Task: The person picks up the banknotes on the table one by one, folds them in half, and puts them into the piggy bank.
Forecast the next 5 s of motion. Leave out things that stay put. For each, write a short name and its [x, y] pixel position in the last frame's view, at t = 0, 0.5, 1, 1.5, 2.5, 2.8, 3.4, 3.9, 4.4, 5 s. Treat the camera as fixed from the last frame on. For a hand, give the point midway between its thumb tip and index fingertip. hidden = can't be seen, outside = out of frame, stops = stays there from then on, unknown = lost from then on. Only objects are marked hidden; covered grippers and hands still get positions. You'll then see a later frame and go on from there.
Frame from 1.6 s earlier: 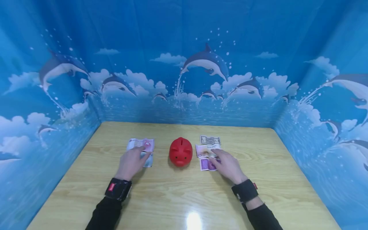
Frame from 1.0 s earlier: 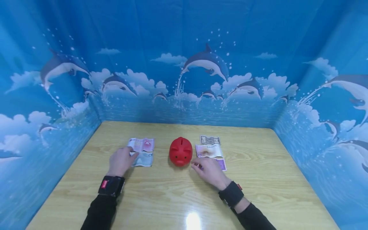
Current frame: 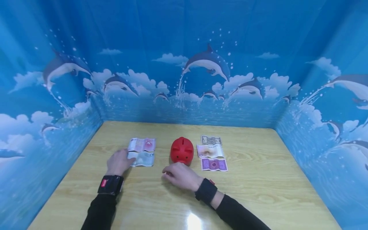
light blue banknote: [141, 159] [141, 159] [141, 159] [143, 158] [149, 145] [151, 145] [152, 145] [153, 144] [153, 142] [158, 142]
left hand: [130, 157] [129, 161] [130, 162] [132, 159] [140, 146] [143, 143] [143, 139] [144, 138] [144, 137] [153, 144]
right hand: [162, 175] [153, 172] [148, 169] [148, 167] [156, 150] [160, 147] stops

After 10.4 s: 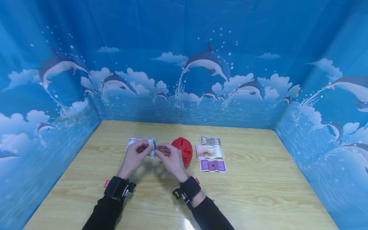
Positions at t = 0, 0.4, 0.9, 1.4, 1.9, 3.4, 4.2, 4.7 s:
light blue banknote: [153, 147] [155, 146] [156, 145] [155, 146] [155, 146] [164, 145] [174, 137] [175, 136]
left hand: [152, 146] [153, 145] [153, 145] [153, 146] [152, 143] [160, 147] [172, 142] [173, 141]
right hand: [154, 149] [156, 148] [156, 148] [156, 148] [155, 148] [161, 146] [172, 138] [172, 137]

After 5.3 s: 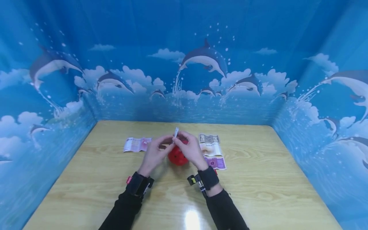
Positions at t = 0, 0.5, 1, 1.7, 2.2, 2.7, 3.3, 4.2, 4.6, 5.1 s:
right hand: [172, 137] [173, 137] [173, 137] [175, 136] [178, 135] [179, 136] stops

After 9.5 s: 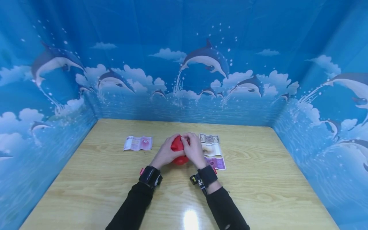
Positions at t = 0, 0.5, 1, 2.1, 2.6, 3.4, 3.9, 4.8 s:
left hand: [182, 142] [182, 142] [181, 141] [155, 150] [144, 148] [145, 150] [133, 148] [133, 141]
right hand: [181, 138] [181, 138] [180, 138] [164, 145] [152, 154] [149, 157] [147, 155] [146, 161]

